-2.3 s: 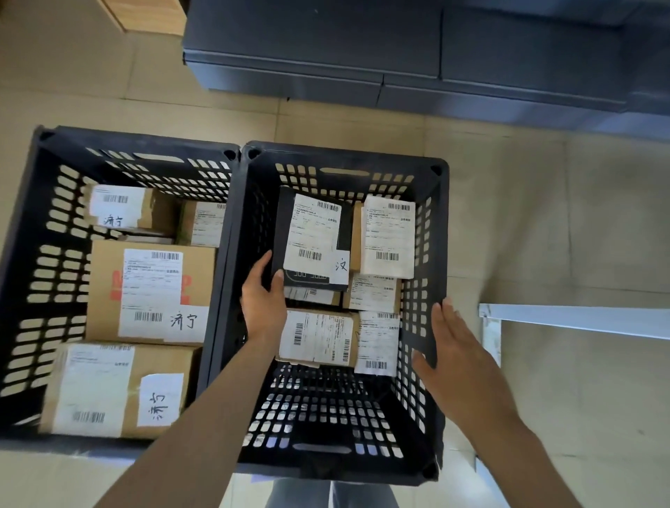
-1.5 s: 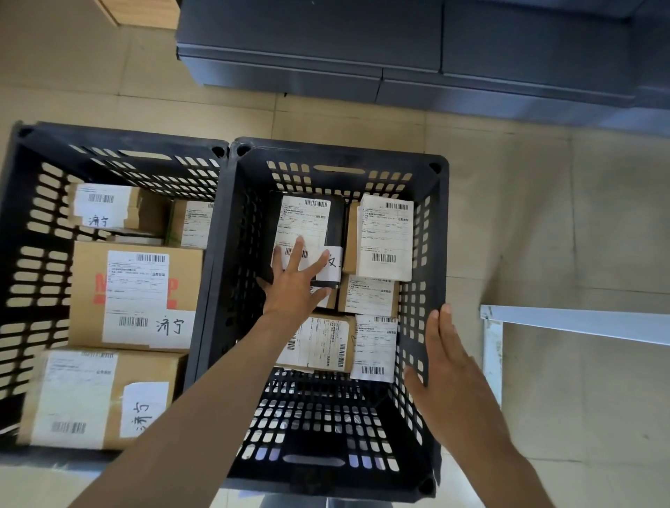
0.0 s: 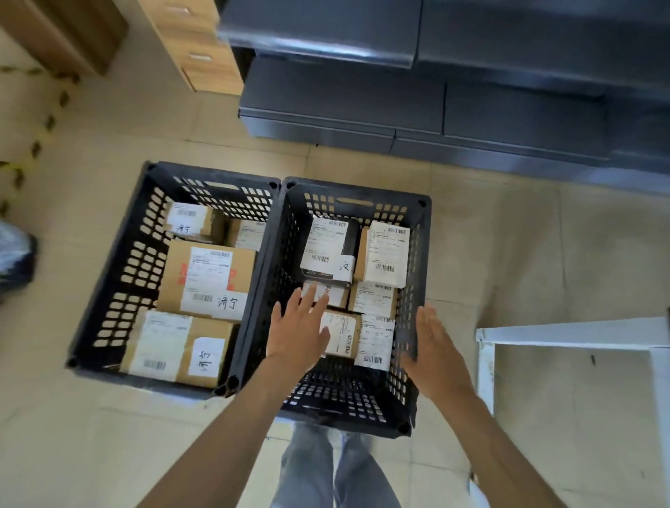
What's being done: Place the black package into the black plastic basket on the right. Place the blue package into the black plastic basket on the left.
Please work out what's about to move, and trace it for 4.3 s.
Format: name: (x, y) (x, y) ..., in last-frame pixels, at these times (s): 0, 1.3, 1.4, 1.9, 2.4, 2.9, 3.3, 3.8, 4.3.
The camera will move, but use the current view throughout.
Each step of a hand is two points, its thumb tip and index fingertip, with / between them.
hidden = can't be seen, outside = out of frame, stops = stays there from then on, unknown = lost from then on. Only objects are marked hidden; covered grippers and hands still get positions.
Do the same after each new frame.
left hand: (327, 323)/(326, 288) outside outside unknown
right hand: (402, 346)/(423, 303) outside outside unknown

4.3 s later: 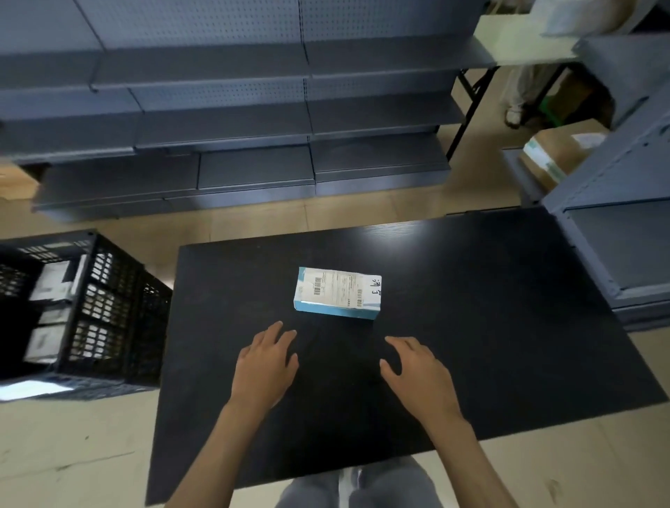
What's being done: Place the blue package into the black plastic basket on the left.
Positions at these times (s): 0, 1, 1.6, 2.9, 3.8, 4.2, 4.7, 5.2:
blue package with white label: (337, 292) (339, 305) (344, 309) (306, 311) (335, 320) (345, 323) (251, 387) outside
left hand: (296, 353)/(293, 327) (341, 340)/(314, 320) (328, 336)/(316, 315) (284, 375)/(272, 335) (313, 373)/(301, 335) (333, 381)/(317, 349) (258, 458)/(232, 430) outside
right hand: (382, 357)/(389, 329) (372, 302)/(375, 287) (338, 338)/(346, 319) (324, 373)/(330, 318) (353, 380)/(362, 326) (375, 376)/(376, 329) (346, 377)/(333, 348) outside/(144, 474)

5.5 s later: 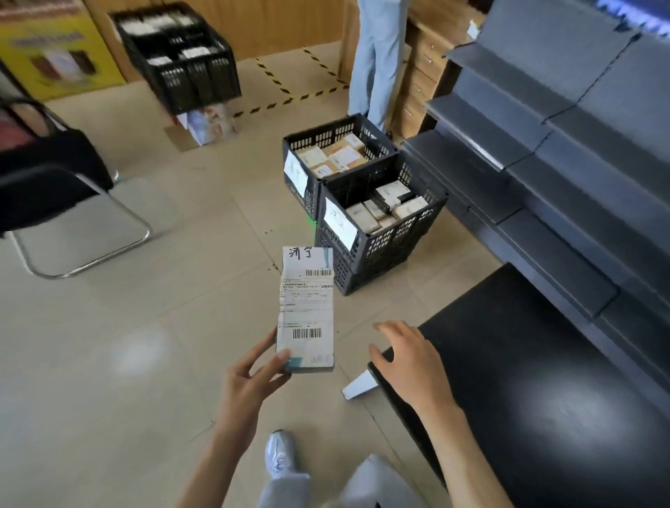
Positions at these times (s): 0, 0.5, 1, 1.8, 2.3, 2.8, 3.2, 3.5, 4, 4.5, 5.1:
blue package with white label: (307, 308) (271, 215) (277, 135) (290, 85) (314, 88) (319, 116) (319, 127) (319, 128) (329, 123) (334, 123) (333, 131)
left hand: (286, 355)/(281, 330) (251, 247)/(248, 232) (258, 155)/(257, 145) (273, 91)/(273, 90) (299, 88)/(300, 87) (304, 114)/(306, 115) (304, 131)/(311, 127) (317, 134)/(316, 126) (324, 132)/(327, 121) (330, 134)/(332, 121) (328, 142)/(332, 129)
right hand: (373, 345)/(376, 326) (334, 250)/(340, 239) (323, 166)/(328, 163) (327, 109)/(333, 111) (342, 102)/(345, 105) (328, 111)/(331, 115) (320, 111)/(324, 116) (319, 115)/(322, 119) (324, 119)/(326, 124) (326, 125)/(329, 128) (333, 134)/(333, 136)

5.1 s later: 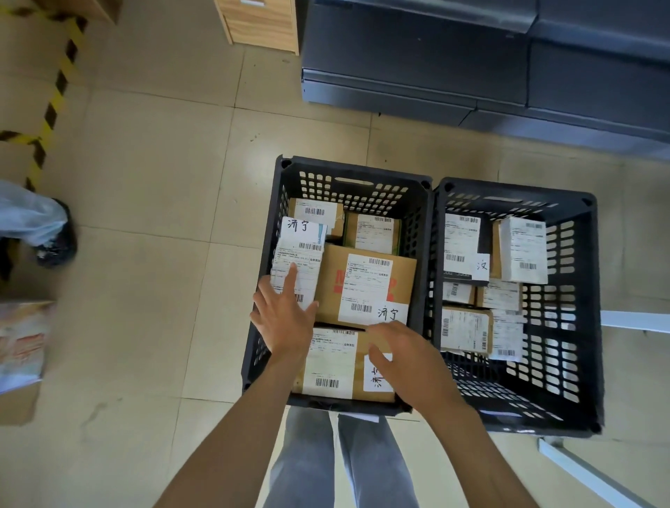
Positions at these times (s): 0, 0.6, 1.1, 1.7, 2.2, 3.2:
left hand: (316, 302)/(290, 266) (315, 302)/(289, 270) (315, 304)/(289, 271) (312, 300)/(302, 283) (301, 299)/(304, 278) (333, 300)/(311, 284)
right hand: (374, 345)/(366, 335) (360, 300)/(355, 288) (325, 241)/(326, 225) (331, 237)/(331, 221) (333, 237)/(332, 220) (368, 317)/(377, 281)

